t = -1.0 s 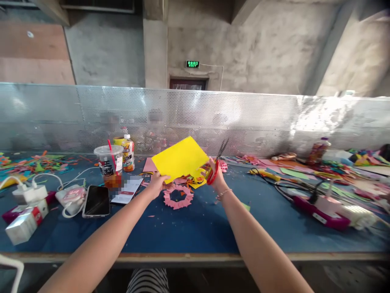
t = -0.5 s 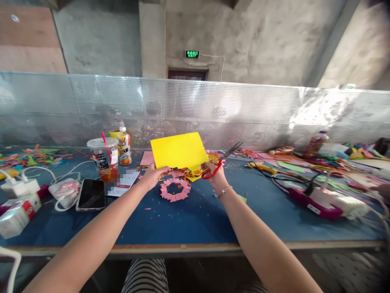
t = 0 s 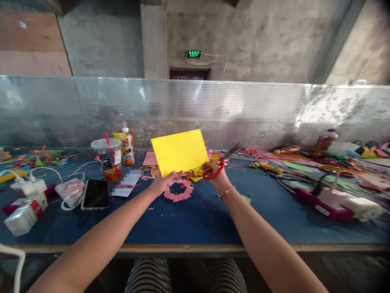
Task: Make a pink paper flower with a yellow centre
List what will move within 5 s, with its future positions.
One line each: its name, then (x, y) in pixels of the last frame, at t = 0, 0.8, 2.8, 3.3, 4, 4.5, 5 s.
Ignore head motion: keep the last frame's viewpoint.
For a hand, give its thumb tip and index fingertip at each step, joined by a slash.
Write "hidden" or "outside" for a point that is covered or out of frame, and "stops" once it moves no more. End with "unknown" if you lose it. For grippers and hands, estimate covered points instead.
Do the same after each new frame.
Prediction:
yellow paper sheet: (180, 152) (178, 154) (176, 186) (177, 162) (182, 168) (181, 166) (178, 168)
red and yellow scissors: (220, 164) (216, 163) (215, 161) (215, 162) (204, 166) stops
left hand: (177, 171)/(180, 164) (172, 165)/(169, 163) (167, 161)/(173, 167) (169, 165)/(169, 162) (171, 168)/(172, 164) (169, 166)/(170, 163) (166, 166)/(168, 163)
right hand: (206, 162)/(211, 162) (202, 161)/(207, 164) (200, 162)/(206, 162) (202, 161)/(207, 162) (200, 161)/(200, 173) stops

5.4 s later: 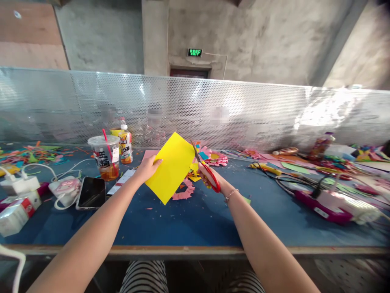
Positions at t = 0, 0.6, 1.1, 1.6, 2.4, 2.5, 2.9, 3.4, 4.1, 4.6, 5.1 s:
yellow paper sheet: (171, 168) (172, 167) (168, 170) (171, 166) (176, 152) (177, 151) (172, 150) (173, 152) (171, 149) (157, 143) (156, 145)
red and yellow scissors: (204, 168) (203, 167) (204, 168) (204, 166) (208, 165) (208, 164) (205, 165) (206, 165) (210, 166) (193, 170) hidden
left hand: (162, 160)/(160, 162) (163, 161)/(161, 160) (161, 162)/(159, 160) (155, 163)/(156, 152) (159, 156)/(159, 152) (159, 156)/(160, 152) (156, 154)/(156, 151) (156, 154)/(156, 152) (150, 156)/(150, 146) (170, 160)/(169, 153) (179, 166)/(181, 165)

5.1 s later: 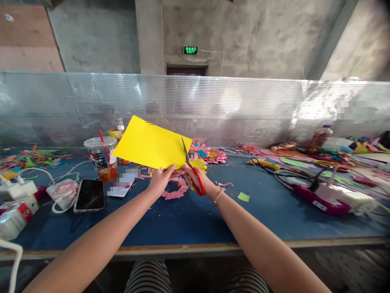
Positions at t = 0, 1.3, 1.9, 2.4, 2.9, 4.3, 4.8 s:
yellow paper sheet: (152, 144) (159, 134) (168, 131) (172, 133) (175, 131) (185, 142) (194, 150)
left hand: (176, 165)/(179, 164) (173, 163)/(171, 157) (172, 163)/(165, 154) (163, 156)/(158, 151) (172, 164)/(167, 154) (171, 162)/(161, 151) (168, 160)/(155, 149)

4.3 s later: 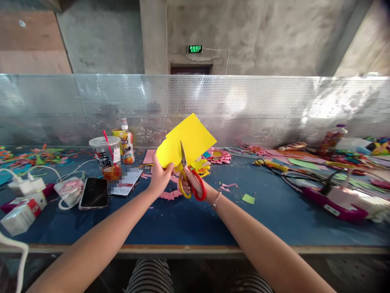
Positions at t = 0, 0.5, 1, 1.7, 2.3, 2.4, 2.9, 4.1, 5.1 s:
yellow paper sheet: (188, 142) (197, 150) (198, 153) (199, 159) (193, 161) (193, 162) (176, 171) stops
yellow paper circle: hidden (165, 150) (163, 148) (165, 149) (164, 154) (164, 154) (165, 156) (169, 159) (166, 156)
left hand: (173, 162)/(163, 151) (171, 160)/(157, 149) (164, 154)/(155, 149) (166, 156)/(158, 150) (168, 158)/(161, 152) (169, 158)/(159, 151) (167, 158)/(160, 152) (172, 161)/(165, 153) (165, 156)/(162, 155)
right hand: (185, 165)/(184, 180) (183, 167)/(182, 181) (180, 170)/(182, 181) (180, 171)/(183, 184) (180, 172)/(182, 187) (181, 172)/(181, 187) (179, 173)/(182, 187) (182, 170)/(184, 183) (183, 169)/(184, 181)

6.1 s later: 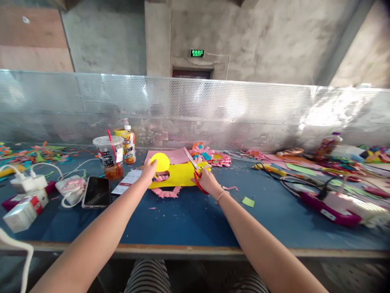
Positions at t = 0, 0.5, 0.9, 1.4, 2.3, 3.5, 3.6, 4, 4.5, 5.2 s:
yellow paper sheet: (180, 175) (181, 158) (180, 169) (177, 173) stops
red and yellow scissors: (197, 169) (208, 163) (195, 170) (202, 179) (213, 189) stops
pink paper petal ring: (166, 190) (166, 190) (166, 190) (166, 190) (166, 190) (171, 186) (173, 182) (179, 178) (179, 178) (179, 185)
yellow paper circle: (160, 162) (156, 153) (168, 160) (170, 164) (175, 171) (174, 174) (175, 176) (179, 174) (179, 175) (183, 173)
left hand: (157, 160)/(157, 160) (152, 155)/(153, 156) (164, 165)/(163, 164) unknown
right hand: (193, 178)/(199, 176) (198, 168)/(201, 166) (196, 175)/(199, 175) (201, 174)/(203, 173) (188, 177)/(185, 178) (185, 187)/(178, 186) (186, 179)/(184, 184) (189, 173)/(193, 177) (189, 175)/(192, 176) (189, 173)/(190, 168)

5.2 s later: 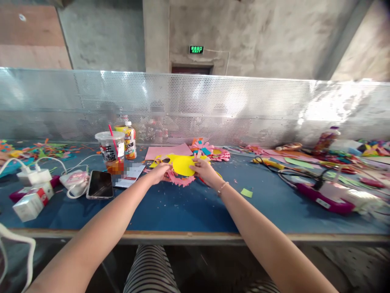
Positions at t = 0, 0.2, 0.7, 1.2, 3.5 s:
yellow paper circle: (183, 166) (182, 172) (180, 175) (180, 179) (168, 166)
yellow hot glue gun: (269, 164) (269, 164) (269, 164) (269, 164) (235, 134)
left hand: (174, 167)/(175, 169) (174, 171)/(175, 172) (174, 169)/(175, 167) (180, 179)/(184, 173) (174, 166)/(177, 160)
right hand: (190, 166)/(190, 161) (186, 174)/(187, 168) (186, 177)/(187, 171) (181, 177)/(183, 177) (231, 143)/(235, 134)

